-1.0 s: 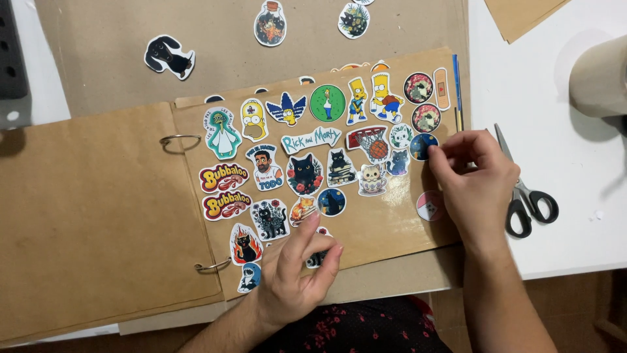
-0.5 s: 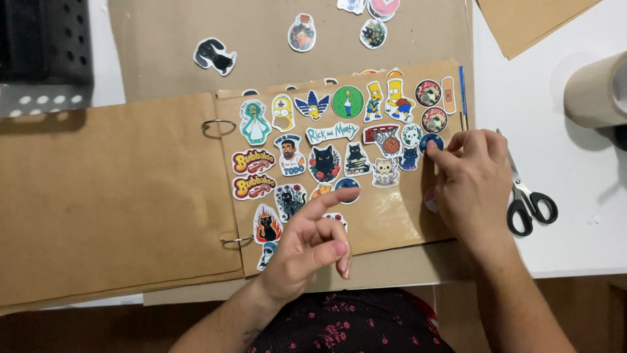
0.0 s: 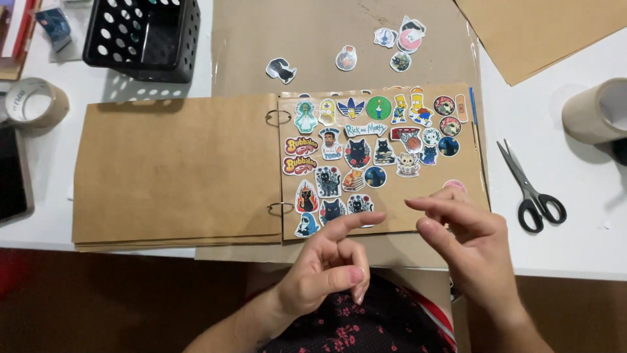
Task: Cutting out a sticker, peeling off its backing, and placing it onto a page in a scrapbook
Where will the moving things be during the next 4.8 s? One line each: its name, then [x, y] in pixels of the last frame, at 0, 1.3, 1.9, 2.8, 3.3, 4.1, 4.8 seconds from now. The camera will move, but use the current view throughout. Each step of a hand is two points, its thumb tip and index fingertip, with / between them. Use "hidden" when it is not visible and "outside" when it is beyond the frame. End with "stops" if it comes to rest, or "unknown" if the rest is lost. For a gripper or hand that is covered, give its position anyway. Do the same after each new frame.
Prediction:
small piece of clear tape: hidden [421, 231] [400, 271] [385, 282] [383, 277] [376, 268] [386, 251]
left hand: [363, 273]/[381, 215] [346, 258]/[321, 237] [388, 307]/[394, 318] [380, 277]/[368, 212] [379, 279]/[382, 212] [378, 267]/[381, 254] [381, 279]/[381, 242]
right hand: [418, 222]/[409, 201] [426, 239]/[424, 235] [404, 272]/[402, 281] [398, 290]/[396, 282] [407, 291]/[392, 278] [385, 275]/[380, 269] [394, 257]/[392, 253]

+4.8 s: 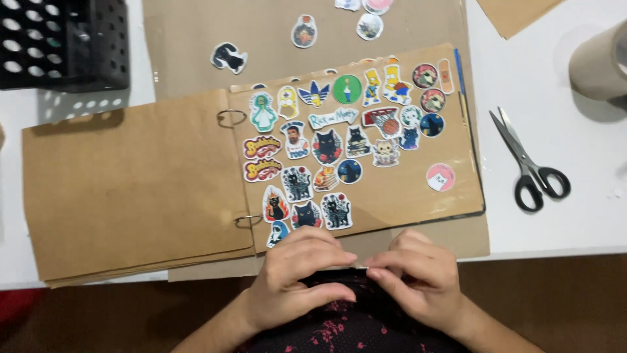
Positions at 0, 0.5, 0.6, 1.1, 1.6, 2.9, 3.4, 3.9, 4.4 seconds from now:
round pink cat sticker: [440, 177] [440, 177] [438, 179] [369, 281] [352, 285] [363, 198] [366, 207] [286, 144] [323, 91]
small piece of clear tape: [360, 265] [370, 270] [372, 271] [383, 276] hidden hidden hidden hidden hidden
left hand: [354, 298]/[351, 258] [379, 289]/[379, 278] [381, 290]/[381, 283] [358, 308]/[366, 294] [338, 316]/[351, 296] [370, 245]/[350, 218] [363, 244]/[340, 207] [329, 209]/[277, 154] [331, 198]/[314, 100]
right hand: [369, 270]/[368, 264] [437, 187]/[471, 150] [436, 189]/[467, 147] [391, 280]/[394, 273] [381, 288]/[371, 278] [377, 201]/[389, 176] [387, 211]/[396, 186] [362, 168]/[366, 159] [338, 153]/[349, 142]

